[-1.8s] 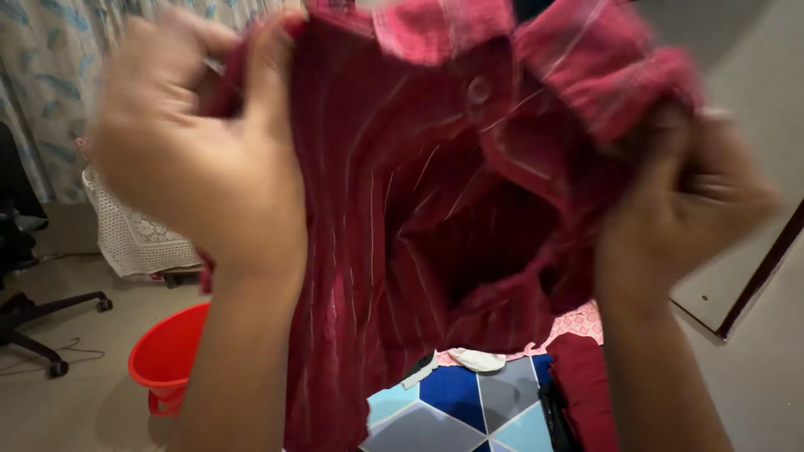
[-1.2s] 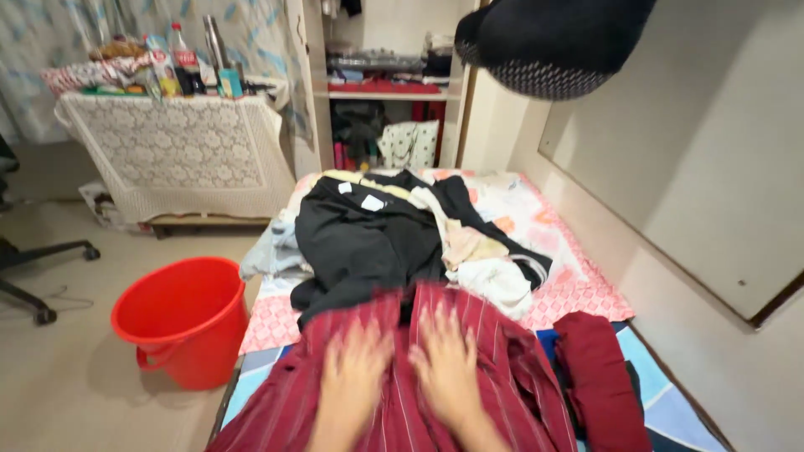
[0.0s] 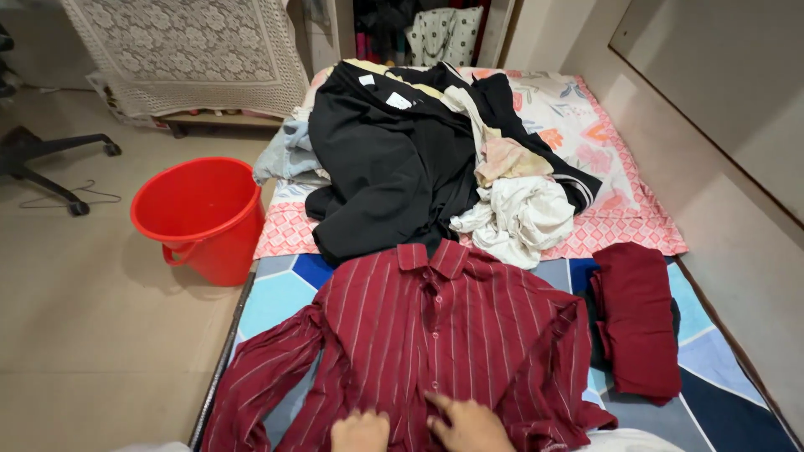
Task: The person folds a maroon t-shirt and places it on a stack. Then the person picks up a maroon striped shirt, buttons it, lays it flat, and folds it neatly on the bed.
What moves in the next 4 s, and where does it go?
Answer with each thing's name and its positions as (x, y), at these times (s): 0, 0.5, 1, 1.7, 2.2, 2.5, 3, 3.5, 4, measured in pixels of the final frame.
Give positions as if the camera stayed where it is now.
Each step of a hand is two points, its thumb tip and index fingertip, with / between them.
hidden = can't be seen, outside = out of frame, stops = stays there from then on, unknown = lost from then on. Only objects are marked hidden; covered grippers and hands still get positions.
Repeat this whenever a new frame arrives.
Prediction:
maroon striped shirt: (421, 367) (426, 370) (424, 375) (419, 377) (429, 378) (430, 380) (436, 371) (426, 328) (418, 344)
left hand: (381, 420)/(380, 412) (416, 391)/(401, 374) (404, 429)/(401, 420) (402, 431)/(399, 389) (407, 301)/(408, 293) (406, 255)/(407, 254) (404, 251)/(413, 255) (391, 254)/(394, 221) (394, 430)/(387, 392)
right hand: (433, 423)/(430, 393) (437, 383)/(440, 375) (436, 387)/(440, 384) (439, 412)/(446, 391) (460, 310)/(459, 303) (465, 274)/(465, 269) (486, 282)/(488, 285) (462, 276)/(467, 244) outside/(438, 407)

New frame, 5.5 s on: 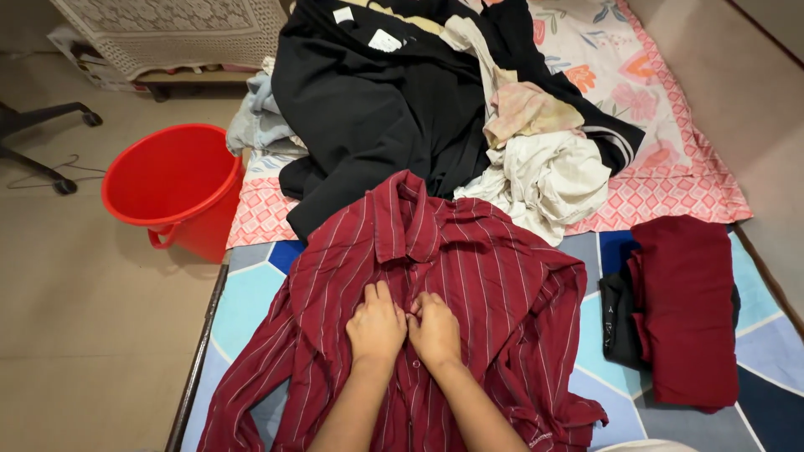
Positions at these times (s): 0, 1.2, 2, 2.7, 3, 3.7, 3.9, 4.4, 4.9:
left hand: (394, 308)/(381, 298) (414, 245)/(401, 238) (395, 273)/(383, 262) (391, 283)/(387, 272) (394, 288)/(389, 279) (395, 287)/(395, 278) stops
right hand: (412, 315)/(418, 310) (415, 317)/(427, 308) (421, 288)/(418, 282) (407, 282)/(410, 277) (408, 282)/(402, 274) (409, 279)/(409, 275) (409, 278)/(408, 275) (412, 276)/(413, 275) (411, 280)/(413, 282)

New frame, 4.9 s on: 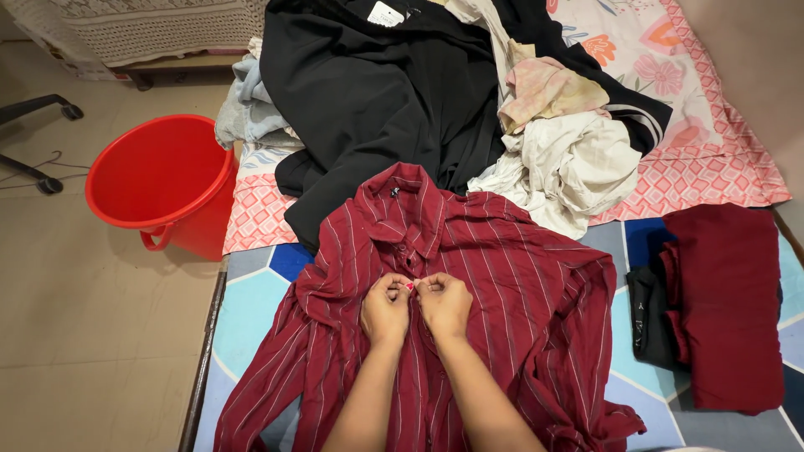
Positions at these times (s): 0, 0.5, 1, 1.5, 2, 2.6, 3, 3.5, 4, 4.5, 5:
left hand: (407, 288)/(406, 283) (400, 284)/(399, 282) (408, 288)/(405, 288) (409, 290)/(405, 288) (404, 291)/(403, 289) (423, 367)/(403, 340) (413, 348)/(412, 334) (412, 338)/(407, 333) (415, 346)/(401, 341) (408, 348)/(413, 347) (415, 347)/(417, 339)
right hand: (421, 281)/(423, 283) (423, 286)/(429, 284) (419, 291)/(424, 284) (418, 298)/(426, 291) (421, 290)/(423, 285) (435, 343)/(432, 333) (432, 347)/(428, 332) (434, 344)/(431, 336) (431, 351)/(426, 345) stops

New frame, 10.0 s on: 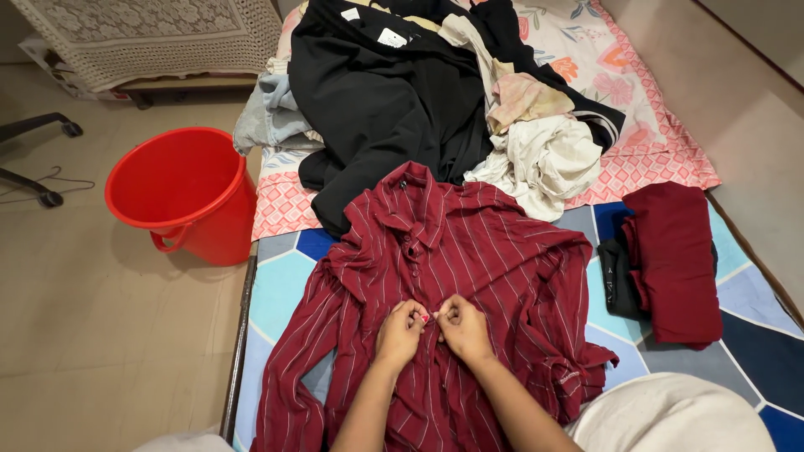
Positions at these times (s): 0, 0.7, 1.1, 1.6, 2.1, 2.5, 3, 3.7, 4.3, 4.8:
maroon striped shirt: (430, 321) (436, 340) (435, 345) (440, 361) (437, 353) (441, 355) stops
left hand: (425, 316)/(421, 313) (427, 422)/(418, 410) outside outside outside/(410, 443) outside outside/(428, 442) outside outside outside
right hand: (440, 315)/(442, 315) outside/(475, 403) (515, 433)/(500, 413) outside (480, 434)/(474, 418) (496, 434)/(490, 420) (477, 432)/(473, 429) (478, 431)/(476, 428) outside outside

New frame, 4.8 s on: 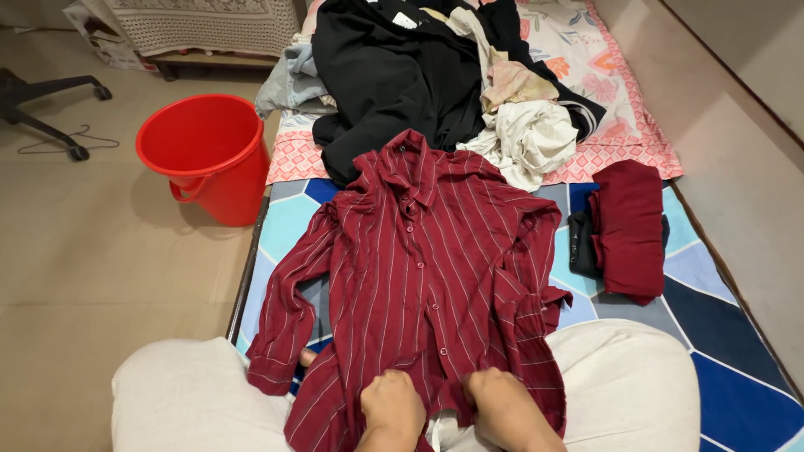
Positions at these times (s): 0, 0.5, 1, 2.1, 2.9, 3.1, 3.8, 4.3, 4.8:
left hand: (401, 394)/(392, 387) (443, 424)/(439, 421) (428, 419)/(431, 402) (430, 400)/(434, 401) (435, 399)/(436, 398) (433, 398)/(434, 398) (432, 395)/(431, 393) (428, 393)/(426, 389) (429, 393)/(427, 387)
right hand: (483, 409)/(475, 398) (452, 401)/(446, 397) (455, 403)/(452, 404) (449, 393)/(445, 395) (449, 390)/(448, 387) (449, 391)/(447, 386) (444, 399)/(447, 377) (441, 403)/(444, 378) (449, 396)/(450, 379)

